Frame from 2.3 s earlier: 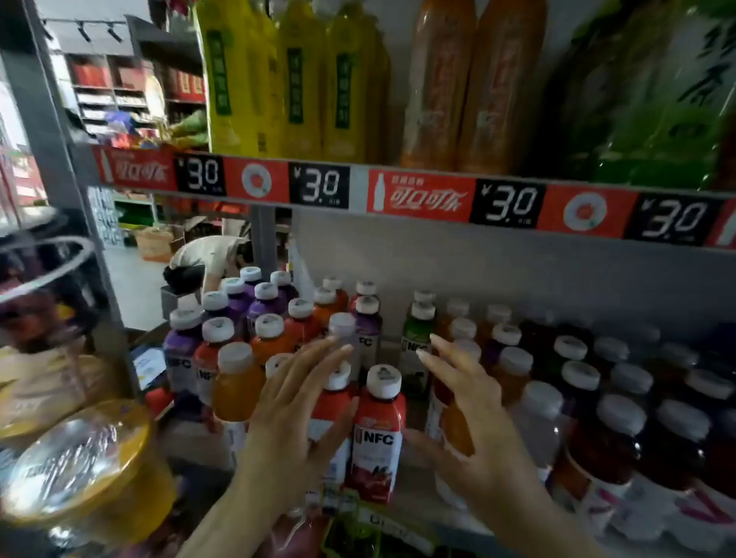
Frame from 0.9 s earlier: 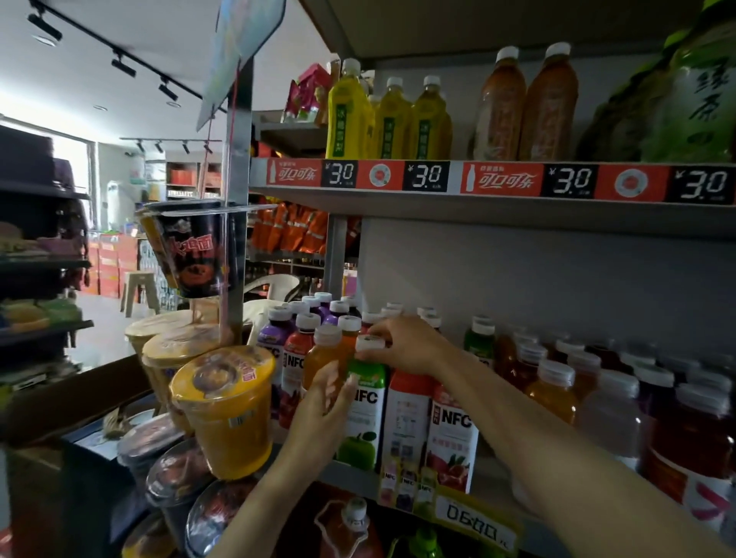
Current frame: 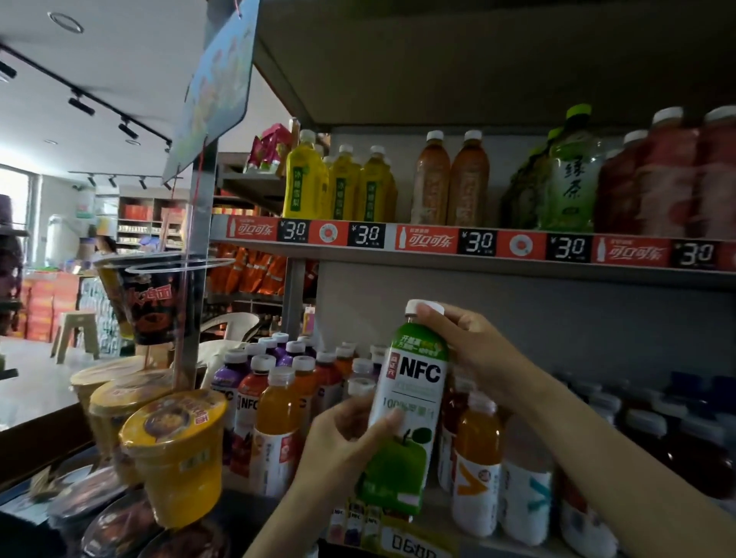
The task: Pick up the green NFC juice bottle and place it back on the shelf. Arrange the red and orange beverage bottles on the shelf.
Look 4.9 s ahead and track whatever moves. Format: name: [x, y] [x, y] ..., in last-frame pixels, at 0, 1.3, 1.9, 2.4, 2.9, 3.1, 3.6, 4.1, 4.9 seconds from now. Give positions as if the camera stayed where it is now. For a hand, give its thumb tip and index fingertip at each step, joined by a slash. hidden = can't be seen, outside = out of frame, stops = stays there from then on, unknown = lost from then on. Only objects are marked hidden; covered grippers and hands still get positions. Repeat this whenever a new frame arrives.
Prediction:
green NFC juice bottle: [405, 408] [447, 339] [425, 393] [426, 421] [425, 421] [424, 419] [427, 409] stops
red NFC juice bottle: [393, 453] [393, 453] [393, 453] [393, 453] [393, 453] [393, 453] [393, 453] [395, 455] [376, 446]
red NFC juice bottle: [353, 441] [353, 441] [353, 441] [353, 441] [353, 441] [353, 441] [353, 441] [353, 443] [335, 443]
left hand: [402, 422]/[398, 405] [455, 342]/[451, 325] [430, 390]/[429, 375] [423, 401]/[416, 384] [430, 371]/[425, 378] [431, 371]/[427, 376] [392, 369]/[396, 369] [369, 445]/[358, 410] [345, 390]/[333, 359]
right hand: [415, 308]/[399, 309] [444, 320]/[451, 294] [425, 351]/[424, 346] [422, 383]/[424, 374] [436, 354]/[435, 375] [438, 354]/[436, 376] [418, 358]/[410, 353] [388, 449]/[399, 411] [368, 458]/[377, 421]

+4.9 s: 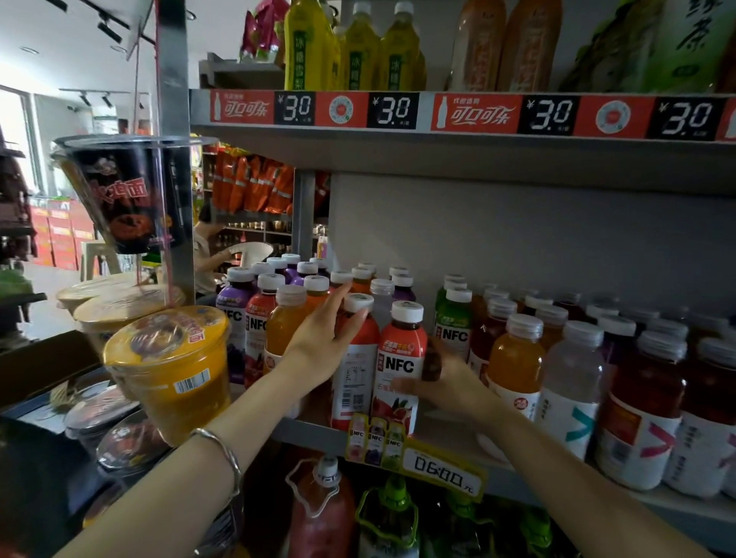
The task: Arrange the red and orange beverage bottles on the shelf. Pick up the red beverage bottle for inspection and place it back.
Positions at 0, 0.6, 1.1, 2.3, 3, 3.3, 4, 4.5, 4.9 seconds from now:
red vitamin drink bottle: [489, 339] [489, 339] [489, 339] [489, 339] [489, 339] [489, 339] [509, 297] [524, 262] [616, 311]
left hand: [365, 310]/[351, 277] [422, 312]/[395, 268] [555, 376]/[517, 322] [584, 363]/[523, 295] [552, 375]/[519, 326] [510, 301]/[519, 309] [513, 248]/[496, 237] [504, 185]/[504, 179] [568, 191]/[559, 215]
right hand: [392, 383]/[401, 345] [457, 356]/[460, 316] [563, 338]/[574, 295] [658, 337]/[659, 304] [641, 348]/[641, 317] [622, 325]/[623, 299] [566, 304]/[544, 299] [561, 273]/[546, 238] [561, 352]/[566, 320]

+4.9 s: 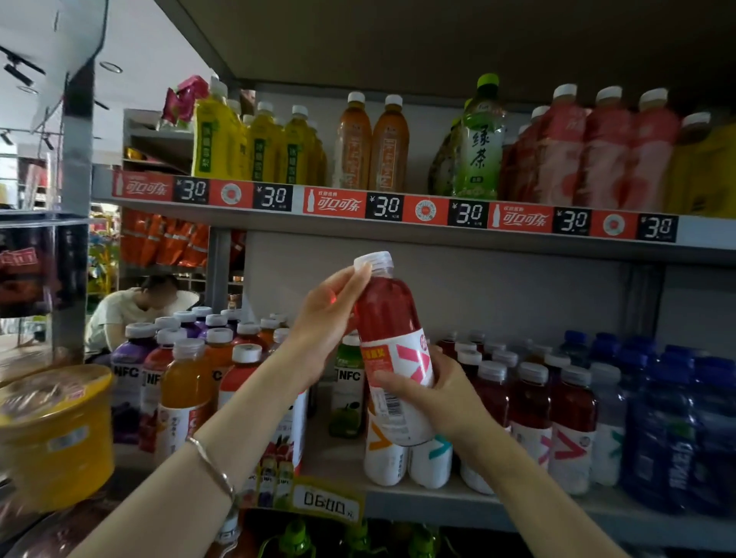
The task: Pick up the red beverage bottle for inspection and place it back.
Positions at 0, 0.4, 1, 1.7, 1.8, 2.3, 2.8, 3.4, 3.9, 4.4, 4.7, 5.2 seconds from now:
orange vitamin drink bottle: [383, 443] [383, 443] [383, 443] [388, 398] [388, 397] [407, 393] stops
red vitamin drink bottle: [393, 349] [428, 380] [441, 396] [473, 396] [475, 399] [499, 402] [564, 425] [539, 417] [532, 413] [517, 407] [502, 405] [462, 394]
purple NFC juice bottle: [467, 375] [467, 375] [467, 375] [467, 375] [467, 375] [467, 375] [467, 375] [466, 380] [471, 369] [465, 305] [436, 298] [378, 318]
left hand: [376, 267]/[386, 279] [427, 316]/[430, 314] [401, 339]/[388, 325] [407, 417]/[383, 371] [407, 408]/[386, 371] [454, 405]/[422, 364] [503, 386]/[478, 354] [487, 344]/[477, 349] [480, 338]/[472, 319] [458, 263]/[454, 242] [415, 258]/[407, 238] [358, 272]/[351, 250]
right hand: [377, 380]/[388, 357] [394, 419]/[428, 369] [417, 430]/[428, 399] [479, 448]/[459, 407] [482, 453]/[460, 410] [497, 443]/[481, 405] [545, 449]/[553, 427] [525, 446]/[525, 416] [510, 447]/[515, 415] [494, 443]/[504, 401] [482, 438]/[496, 397] [444, 432]/[451, 391]

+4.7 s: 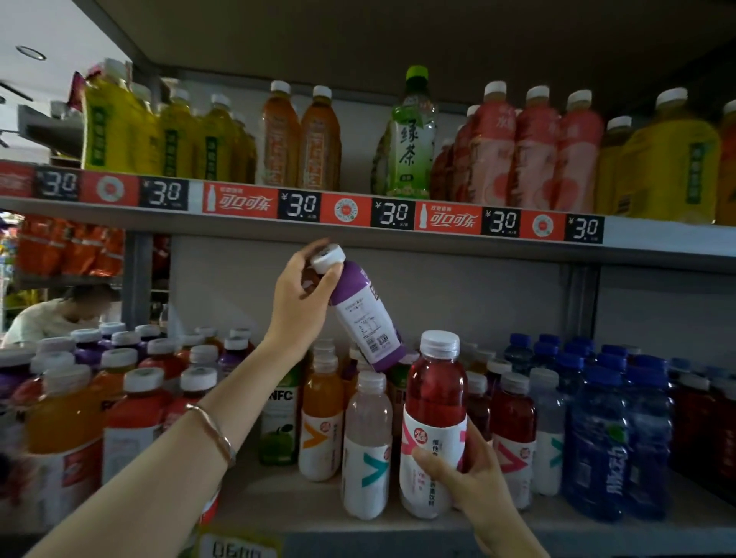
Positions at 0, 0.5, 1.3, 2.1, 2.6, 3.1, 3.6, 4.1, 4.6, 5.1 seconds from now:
red vitamin drink bottle: [432, 426] [391, 416] [390, 423] [376, 424] [380, 426] [423, 439] [425, 444] [420, 446] [413, 447] [413, 447]
red vitamin drink bottle: hidden hidden hidden [426, 445] [414, 409] [413, 390] [412, 371] stops
purple NFC juice bottle: [359, 308] [293, 334] [310, 448] [329, 449] stops
left hand: [338, 263]/[330, 241] [270, 280]/[263, 256] [320, 388]/[323, 363] [399, 408]/[383, 364] [408, 410]/[385, 371] [459, 422]/[417, 385] [453, 428]/[415, 389] [449, 431]/[413, 354] [438, 427]/[405, 353] [422, 367]/[400, 343]
right hand: [413, 464]/[428, 416] [366, 463]/[379, 412] [367, 470]/[378, 420] [434, 470]/[413, 479] [414, 452]/[397, 448] [453, 457]/[456, 424] [458, 482]/[476, 432] [468, 470]/[484, 434] [458, 475]/[479, 440] [478, 414]/[484, 377]

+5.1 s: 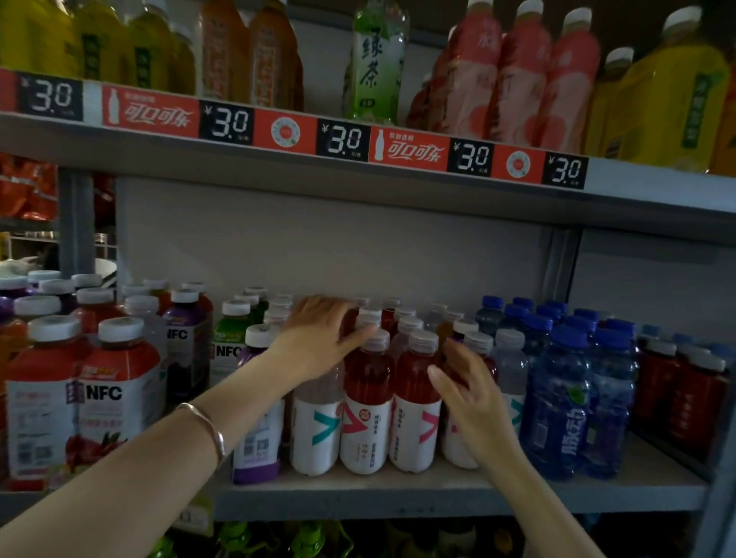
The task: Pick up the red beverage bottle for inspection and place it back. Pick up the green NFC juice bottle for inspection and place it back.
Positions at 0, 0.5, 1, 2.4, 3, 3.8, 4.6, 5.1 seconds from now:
green NFC juice bottle: [362, 328] [362, 328] [362, 328] [332, 286] [129, 292] [165, 340] [202, 373] [201, 382]
left hand: [376, 323]/[357, 299] [338, 305]/[335, 313] [333, 288]/[337, 301] [361, 394]/[321, 314] [219, 381]/[183, 322] [186, 268]/[206, 274] [225, 319]/[229, 322] [223, 331]/[230, 329]
right hand: [430, 373]/[444, 335] [360, 285]/[379, 299] [359, 318]/[377, 315] [358, 230]/[361, 234] [152, 286]/[188, 246] [177, 328]/[195, 292] [233, 334]/[232, 327] [232, 327]/[232, 332]

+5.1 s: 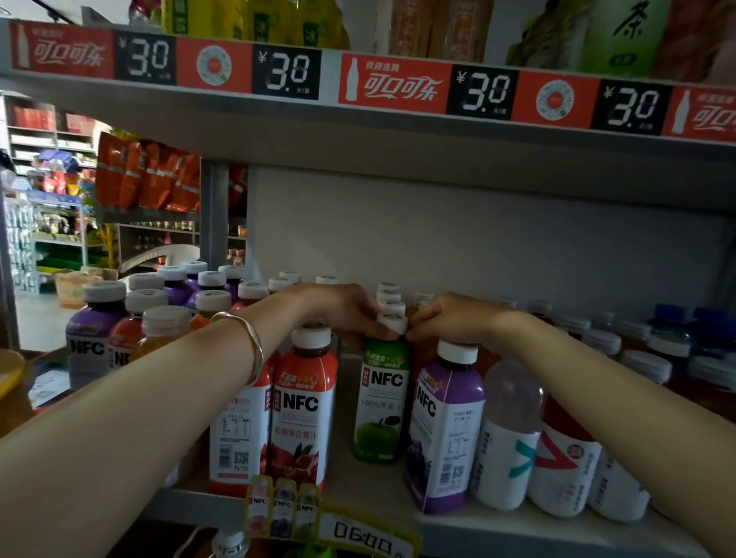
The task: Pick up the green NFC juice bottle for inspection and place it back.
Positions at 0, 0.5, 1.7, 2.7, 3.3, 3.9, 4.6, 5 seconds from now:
green NFC juice bottle: [382, 394] [399, 397] stops
red vitamin drink bottle: [566, 451] [566, 451] [566, 451] [566, 451] [566, 451] [562, 431] [532, 387] [530, 388]
red vitamin drink bottle: hidden hidden [577, 346] [537, 350] [522, 339] [556, 338] hidden hidden
left hand: [395, 336]/[390, 332] [415, 286]/[419, 283] [596, 373]/[558, 308] [516, 275]/[513, 311] [525, 279]/[515, 309] [533, 291]/[521, 323] [525, 290]/[518, 317] [540, 295]/[519, 316]
right hand: [404, 332]/[398, 336] [483, 295]/[461, 294] [653, 356]/[634, 319] [542, 337]/[527, 325] [521, 320]/[512, 305] [583, 359]/[555, 351] [542, 344]/[524, 325] [539, 343]/[522, 317]

